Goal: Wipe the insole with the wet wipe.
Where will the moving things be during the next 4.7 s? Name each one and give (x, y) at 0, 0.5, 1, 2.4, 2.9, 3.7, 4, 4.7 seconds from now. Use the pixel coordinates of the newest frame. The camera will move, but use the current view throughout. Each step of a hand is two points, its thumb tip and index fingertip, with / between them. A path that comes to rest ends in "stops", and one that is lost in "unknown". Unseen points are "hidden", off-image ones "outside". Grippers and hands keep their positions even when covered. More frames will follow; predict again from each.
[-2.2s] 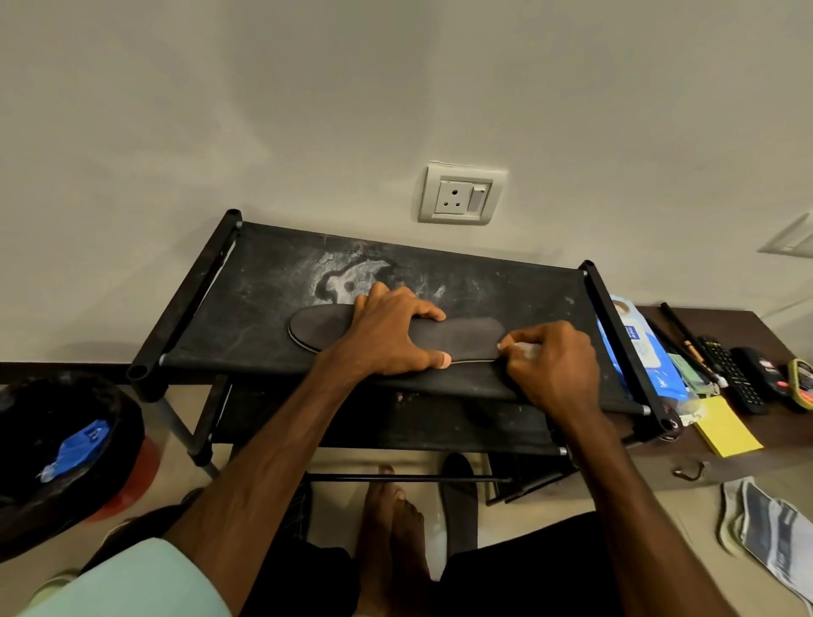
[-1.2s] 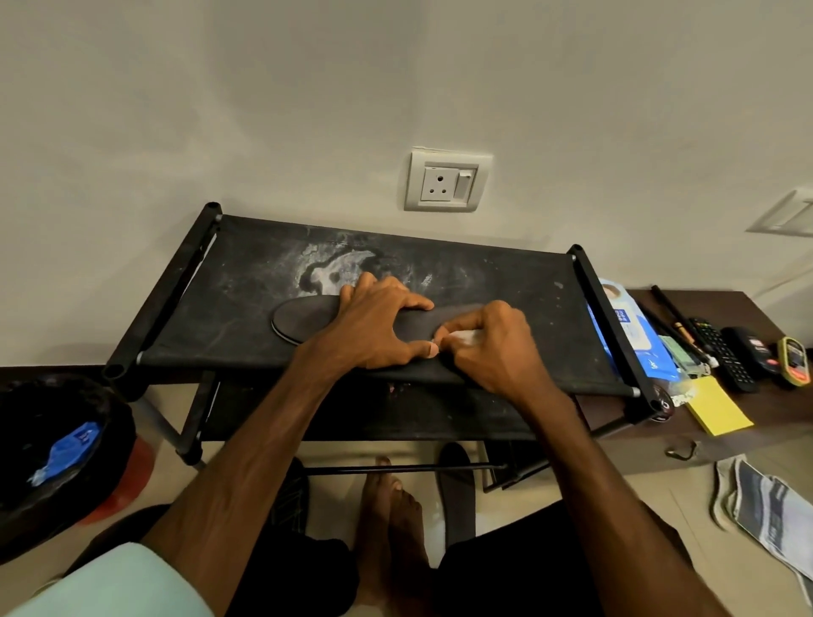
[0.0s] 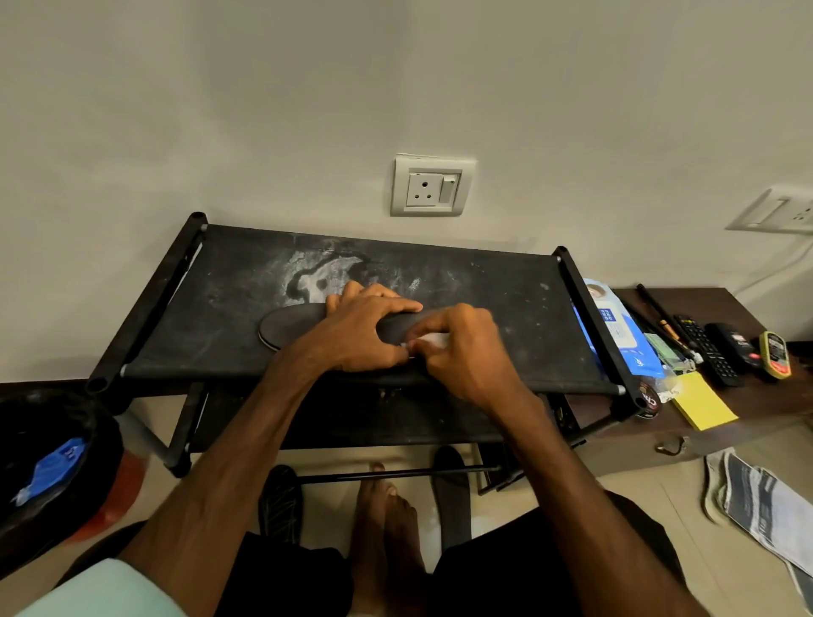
plain dark grey insole: (371, 332) (374, 333) (377, 332) (371, 333) (376, 331) (385, 330) (372, 330) (361, 315)
crumpled white wet wipe: (431, 340) (491, 331) (499, 336) (434, 341) (471, 328) (388, 330) (445, 316) (441, 311)
left hand: (414, 352)/(424, 302) (409, 354)/(428, 305) (414, 351)/(428, 305) (413, 355)/(417, 299) (352, 355)/(358, 298) (356, 357)/(361, 300) (336, 354)/(344, 293) (326, 325)/(337, 275)
right hand: (418, 342)/(408, 339) (475, 330)/(472, 326) (480, 333)/(479, 333) (422, 343)/(415, 341) (458, 326)/(453, 326) (369, 335)/(364, 333) (424, 313)/(425, 316) (411, 315)/(418, 274)

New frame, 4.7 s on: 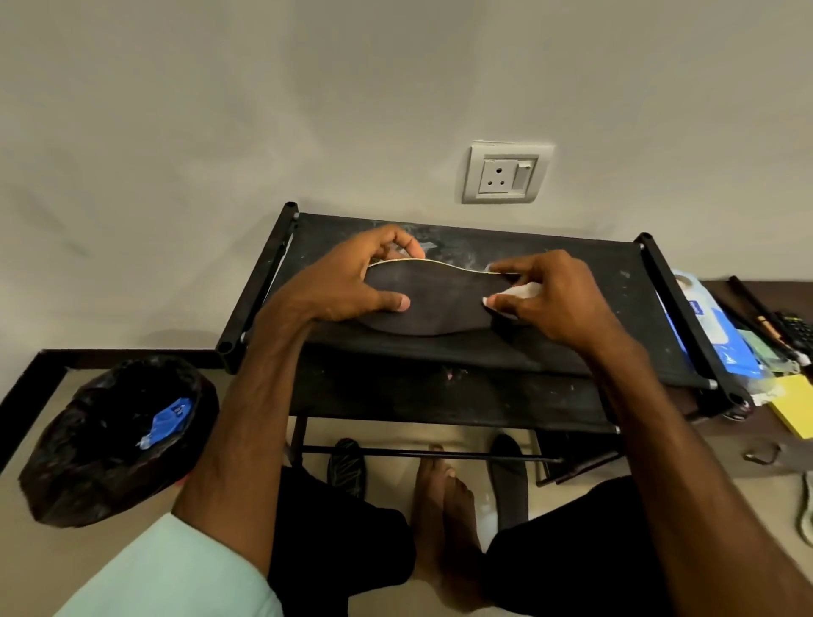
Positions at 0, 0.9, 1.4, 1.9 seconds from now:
plain dark grey insole: (438, 296) (478, 427) (509, 591) (481, 566)
crumpled white wet wipe: (516, 295) (601, 465) (585, 560) (537, 538)
left hand: (407, 304)/(418, 258) (394, 293)/(382, 282) (473, 416)/(468, 425) (440, 479)/(445, 471)
right hand: (486, 298)/(492, 259) (579, 457)/(571, 431) (548, 542)/(551, 545) (510, 522)/(532, 538)

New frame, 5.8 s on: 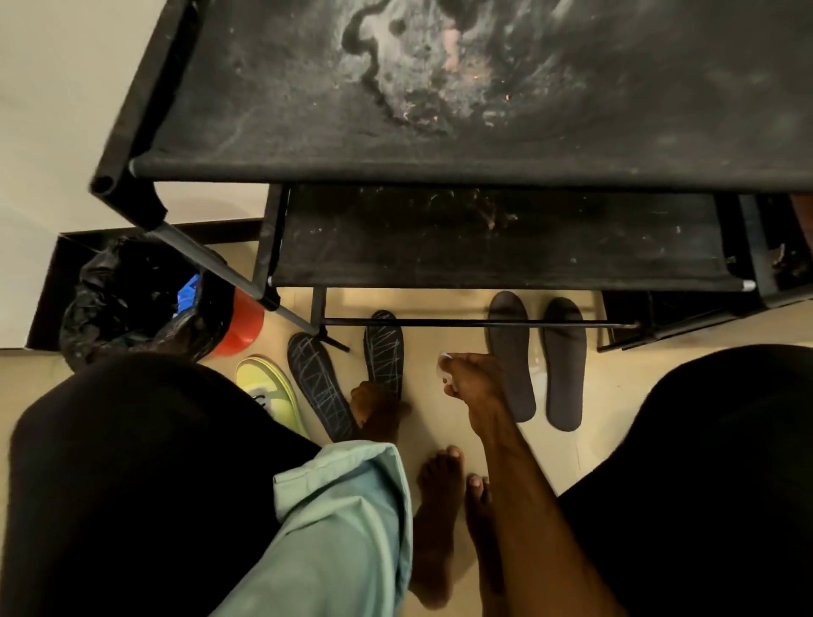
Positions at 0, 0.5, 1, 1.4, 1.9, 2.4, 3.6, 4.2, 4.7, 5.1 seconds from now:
crumpled white wet wipe: (445, 369) (463, 393) (503, 444) (744, 175) outside outside (586, 14) (528, 36) (538, 44) (532, 69)
dark insole with white zigzag marks: hidden hidden (365, 448) hidden outside outside (689, 21) (678, 19) stops

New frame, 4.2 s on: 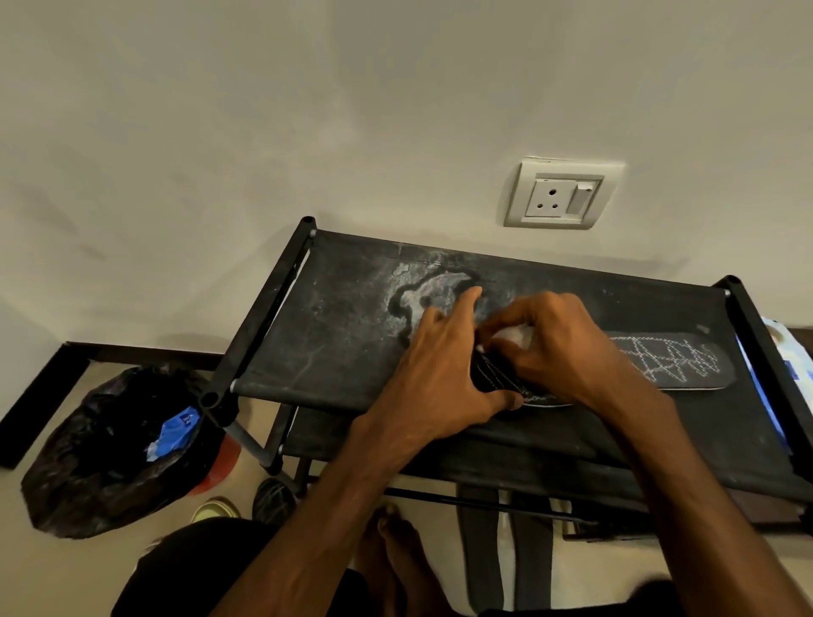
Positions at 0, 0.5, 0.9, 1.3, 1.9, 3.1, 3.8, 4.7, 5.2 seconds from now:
crumpled white wet wipe: (511, 337) (516, 343) (513, 360) (514, 368) (520, 361) (520, 356) (539, 383) (545, 387) (550, 391)
left hand: (524, 403)/(477, 283) (521, 401)/(477, 285) (517, 400)/(478, 288) (513, 399)/(478, 287) (520, 400)/(480, 288) (495, 389)/(482, 291) (495, 388)/(501, 323) (491, 388)/(503, 331) (488, 383)/(502, 330)
right hand: (495, 342)/(475, 333) (496, 352)/(482, 342) (500, 372)/(481, 366) (499, 386)/(478, 384) (503, 376)/(485, 378) (504, 369)/(488, 367) (526, 398)/(504, 397) (534, 404)/(511, 404) (536, 409)/(517, 407)

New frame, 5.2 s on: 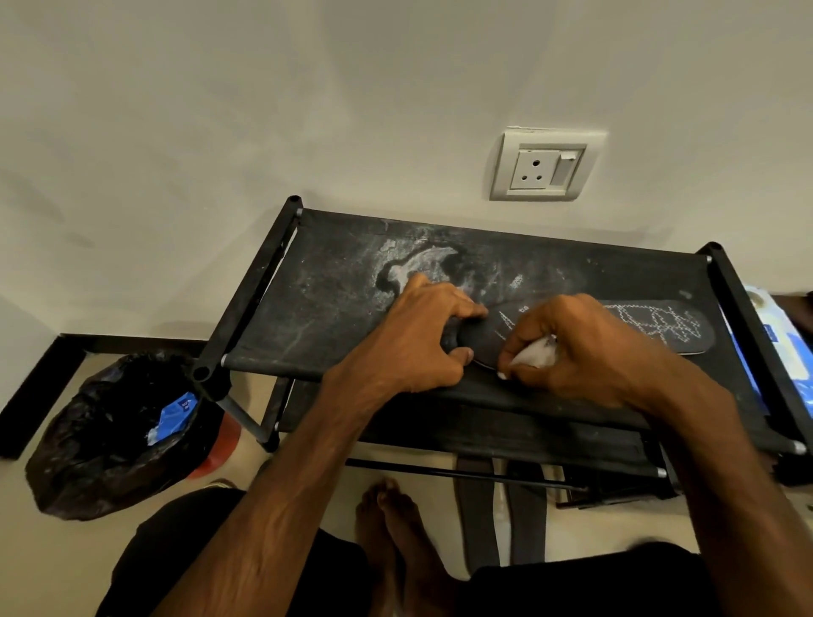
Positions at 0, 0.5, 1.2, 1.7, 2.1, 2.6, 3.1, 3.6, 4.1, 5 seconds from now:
crumpled white wet wipe: (532, 355) (554, 344) (537, 344) (522, 318) (519, 304) (516, 318) (524, 301) (543, 306) (549, 331) (540, 318)
left hand: (474, 351)/(487, 300) (503, 365)/(495, 287) (501, 368)/(493, 288) (500, 368)/(490, 286) (500, 366)/(483, 276) (501, 365)/(488, 272) (500, 366)/(488, 276) (505, 364)/(501, 270) (513, 365)/(497, 269) (513, 365)/(511, 305)
right hand: (520, 374)/(501, 372) (529, 359)/(520, 355) (521, 355)/(505, 355) (503, 325)/(488, 317) (490, 309)/(490, 301) (490, 328)/(488, 322) (502, 303)/(492, 297) (515, 311)/(509, 303) (527, 344)/(517, 340) (519, 328)/(506, 322)

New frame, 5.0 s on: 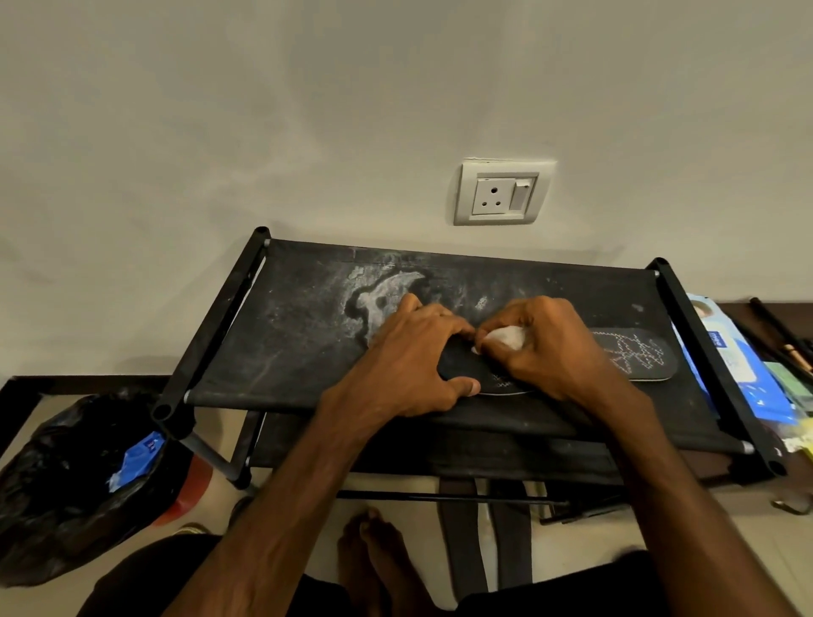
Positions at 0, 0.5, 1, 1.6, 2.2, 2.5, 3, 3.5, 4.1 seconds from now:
crumpled white wet wipe: (504, 337) (516, 354) (516, 366) (508, 361) (520, 340) (573, 346) (525, 345) (533, 349) (523, 337)
left hand: (481, 385)/(477, 326) (483, 385)/(477, 326) (482, 385)/(477, 327) (483, 386)/(477, 325) (483, 385)/(478, 328) (499, 389)/(480, 309) (504, 391)/(488, 307) stops
right hand: (485, 348)/(473, 343) (493, 361)/(485, 360) (494, 369)/(484, 368) (486, 362)/(477, 359) (498, 337)/(494, 336) (539, 345)/(547, 345) (504, 350)/(501, 350) (507, 355)/(506, 357) (499, 341)/(496, 338)

